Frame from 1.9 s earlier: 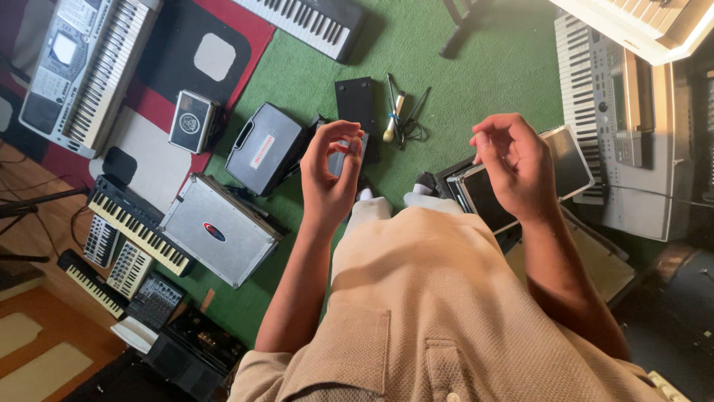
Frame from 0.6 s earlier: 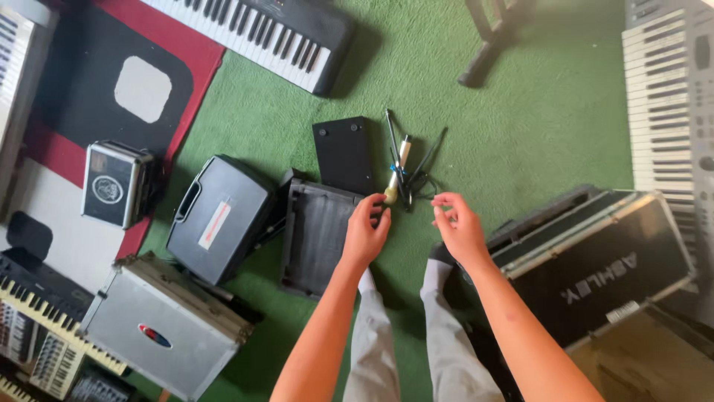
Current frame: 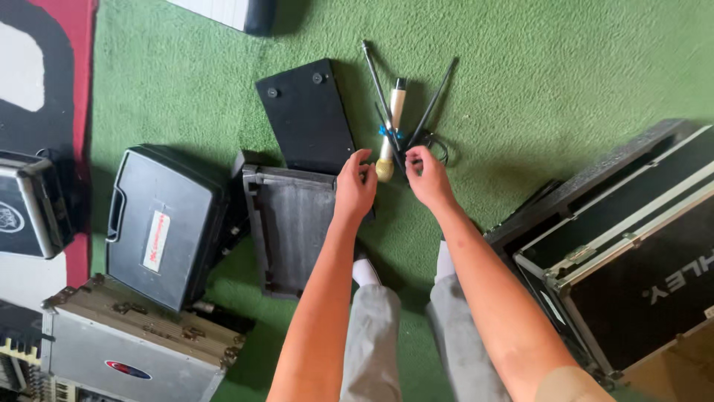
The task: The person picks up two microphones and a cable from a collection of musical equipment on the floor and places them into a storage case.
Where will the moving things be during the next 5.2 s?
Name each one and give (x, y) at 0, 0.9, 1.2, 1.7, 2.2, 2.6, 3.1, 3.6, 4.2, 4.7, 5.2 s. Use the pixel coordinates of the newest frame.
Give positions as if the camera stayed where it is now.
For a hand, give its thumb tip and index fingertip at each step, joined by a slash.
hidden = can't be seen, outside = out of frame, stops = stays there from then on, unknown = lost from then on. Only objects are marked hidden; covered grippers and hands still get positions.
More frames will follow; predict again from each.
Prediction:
gold microphone with blue ring: (392, 131) (398, 132) (391, 141) (392, 160) (444, 376) hidden hidden hidden hidden hidden hidden
left hand: (372, 167)/(367, 151) (391, 167)/(389, 163) (397, 169)/(392, 169) (401, 194)/(377, 174) outside/(402, 385) unknown
right hand: (407, 164)/(410, 155) (391, 174)/(403, 156) (396, 178)/(407, 162) (406, 224)/(416, 193) outside unknown

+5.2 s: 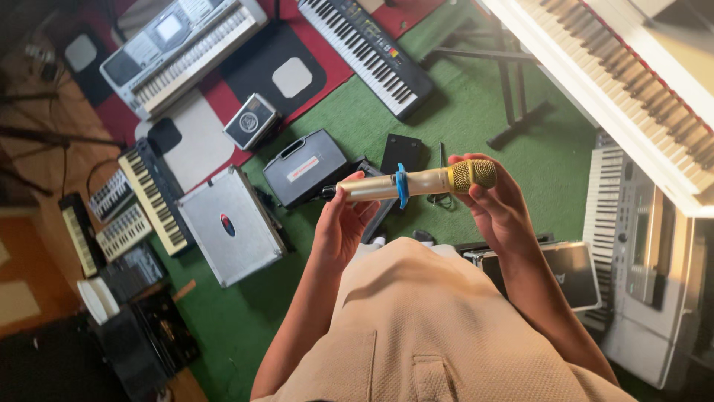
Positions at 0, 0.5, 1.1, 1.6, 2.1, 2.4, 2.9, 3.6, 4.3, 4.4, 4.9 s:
gold microphone with blue ring: (404, 184) (414, 214) (354, 286) outside outside outside outside outside outside outside outside
left hand: (339, 187)/(361, 174) (369, 248)/(368, 235) (338, 336)/(328, 319) outside outside outside outside outside outside outside outside
right hand: (475, 188)/(468, 158) (477, 178)/(454, 153) (379, 234)/(358, 215) (279, 349)/(278, 339) outside outside outside outside outside outside outside

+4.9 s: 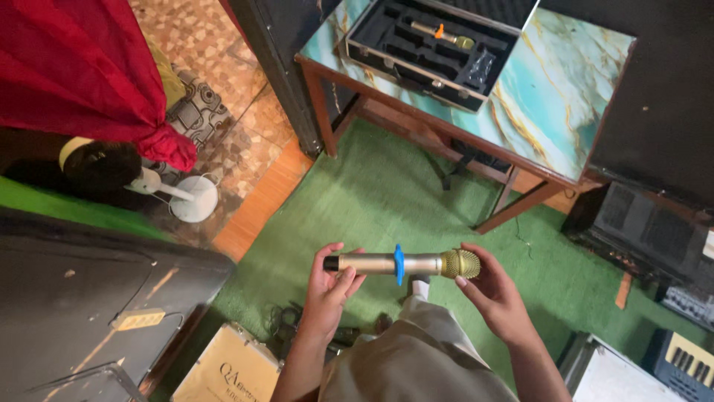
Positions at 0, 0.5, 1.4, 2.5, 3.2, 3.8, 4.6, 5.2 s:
gold microphone with blue ring: (400, 265) (421, 198) (392, 99) (407, 31) (421, 13) (422, 22) (417, 50) (418, 55)
left hand: (351, 269)/(341, 244) (373, 199)/(364, 183) (352, 103)/(346, 94) (377, 24)/(372, 16) (392, 6)/outside (399, 18)/(400, 8) (395, 45)/(396, 39) (397, 48)/(396, 43)
right hand: (459, 280)/(462, 245) (476, 213)/(477, 185) (433, 111)/(440, 87) (437, 49)/(447, 34) (446, 27)/(459, 16) (446, 39)/(458, 24) (436, 67)/(447, 55) (439, 70)/(452, 62)

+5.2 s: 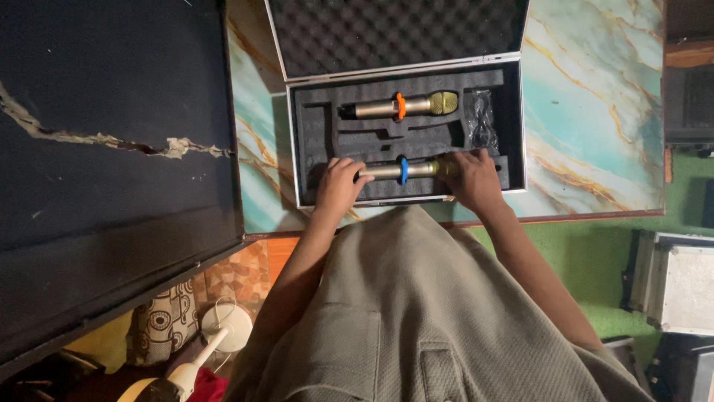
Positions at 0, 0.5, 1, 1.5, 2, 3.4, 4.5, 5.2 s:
left hand: (371, 179)/(363, 166) (369, 176)/(364, 168) (370, 176)/(366, 166) (371, 174)/(368, 166) (375, 179)/(371, 161) (374, 177)/(370, 163) (374, 178)/(369, 166) (375, 169)/(368, 151)
right hand: (442, 177)/(452, 154) (437, 171)/(444, 151) (414, 176)/(410, 157) (412, 176)/(406, 158) (416, 172)/(407, 160) (443, 168)/(434, 159) (417, 178)/(418, 170) (452, 165)/(452, 140)

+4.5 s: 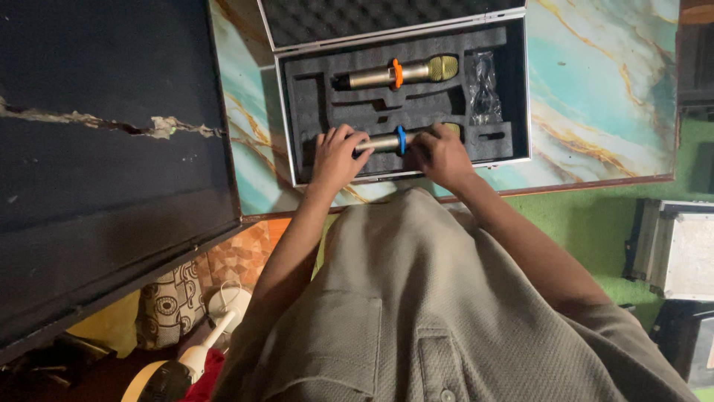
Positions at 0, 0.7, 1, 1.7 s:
left hand: (370, 152)/(365, 140) (370, 141)/(362, 123) (389, 146)/(376, 102) (391, 138)/(369, 82)
right hand: (415, 151)/(416, 143) (451, 134)/(451, 107) (519, 129)/(530, 79) (549, 130)/(586, 64)

